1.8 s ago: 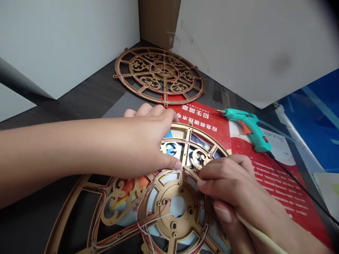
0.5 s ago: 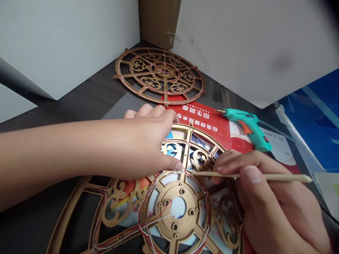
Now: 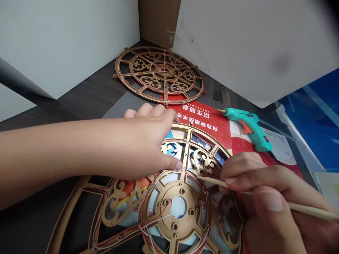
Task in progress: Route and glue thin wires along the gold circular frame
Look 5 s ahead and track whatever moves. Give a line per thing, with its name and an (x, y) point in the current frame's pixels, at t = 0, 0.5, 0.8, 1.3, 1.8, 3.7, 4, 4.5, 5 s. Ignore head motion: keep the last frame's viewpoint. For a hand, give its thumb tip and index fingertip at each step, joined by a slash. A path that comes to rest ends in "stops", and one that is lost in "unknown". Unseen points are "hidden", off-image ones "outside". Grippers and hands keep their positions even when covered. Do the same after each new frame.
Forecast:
thin wooden stick: (262, 198) (255, 195) (253, 219) (248, 194) (253, 196) (267, 192) (283, 201) (295, 203) (325, 221)
right hand: (241, 186)/(224, 196) (228, 179)/(219, 193) (222, 194)/(215, 208) (209, 183)/(204, 194) (215, 181)/(208, 193) (223, 179)/(216, 187) (228, 181)/(223, 184) (245, 174)/(249, 178) (319, 188)/(279, 186)

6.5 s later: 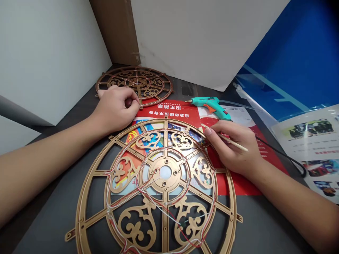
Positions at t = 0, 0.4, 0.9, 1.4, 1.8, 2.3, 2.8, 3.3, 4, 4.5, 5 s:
gold circular frame with wires: (165, 173) (165, 173) (165, 173) (165, 173) (165, 173) (165, 173) (170, 172) (170, 173) (196, 163) (200, 167) (200, 167)
thin wooden stick: (225, 138) (224, 139) (225, 135) (222, 128) (222, 128) hidden hidden hidden hidden hidden hidden
left hand: (137, 102)/(137, 108) (138, 104)/(137, 109) (138, 104)/(137, 110) (135, 101)/(138, 110) (134, 102)/(138, 110) (136, 104)/(139, 110) (138, 103)/(139, 110) (139, 104)/(139, 109) (173, 129)/(177, 131) (182, 143)/(182, 149) (183, 141)/(177, 152)
right hand: (205, 131)/(208, 142) (205, 134)/(206, 140) (210, 136)/(209, 135) (212, 138)/(209, 139) (210, 139)/(206, 137) (201, 137)/(200, 140) (210, 131)/(208, 135) (203, 131)/(204, 138) (223, 122)/(233, 123) (228, 119)/(236, 121) (227, 118)/(236, 120)

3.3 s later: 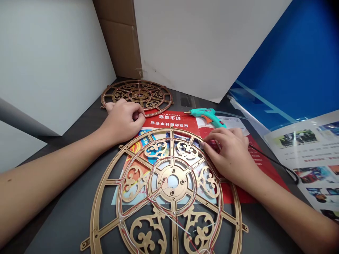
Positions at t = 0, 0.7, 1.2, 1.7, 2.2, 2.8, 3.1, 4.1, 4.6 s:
gold circular frame with wires: (173, 182) (197, 172) (200, 176) stops
left hand: (143, 115)/(143, 120) (176, 139)/(180, 141) (185, 153)/(184, 158) (186, 151)/(180, 161) (181, 154)/(180, 162) (185, 153)/(185, 160) (185, 156)/(181, 164) (183, 162)/(181, 171) (181, 156)/(181, 163)
right hand: (202, 141)/(204, 147) (221, 133)/(230, 133) (225, 130)/(232, 131) (224, 130)/(232, 131) (225, 130)/(233, 132) (225, 131)/(233, 132) (224, 132)/(233, 132) (222, 134)/(230, 134) (221, 134)/(230, 134)

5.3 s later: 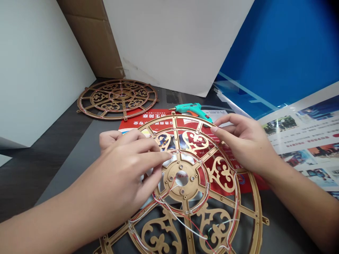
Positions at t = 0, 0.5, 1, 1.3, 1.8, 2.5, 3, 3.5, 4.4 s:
left hand: (160, 160)/(172, 163) (159, 160)/(170, 162) (161, 160)/(164, 168) (159, 161)/(165, 167) (160, 161)/(162, 169) (157, 159)/(165, 169) (159, 159)/(169, 168) (161, 158)/(166, 167) (155, 164)/(164, 174)

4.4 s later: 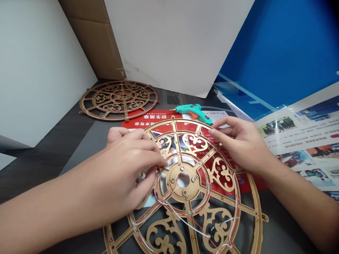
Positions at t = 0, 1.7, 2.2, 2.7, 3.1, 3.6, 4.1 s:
left hand: (157, 163)/(165, 174) (149, 164)/(162, 180) (150, 168)/(160, 176) (153, 164)/(156, 178) (152, 168)/(155, 181) (163, 164)/(158, 180) (161, 158)/(155, 173)
right hand: (201, 132)/(211, 132) (201, 135)/(205, 136) (201, 135)/(206, 136) (200, 135)/(206, 136) (200, 137)/(205, 137) (201, 136)/(206, 136) (203, 134)/(207, 135)

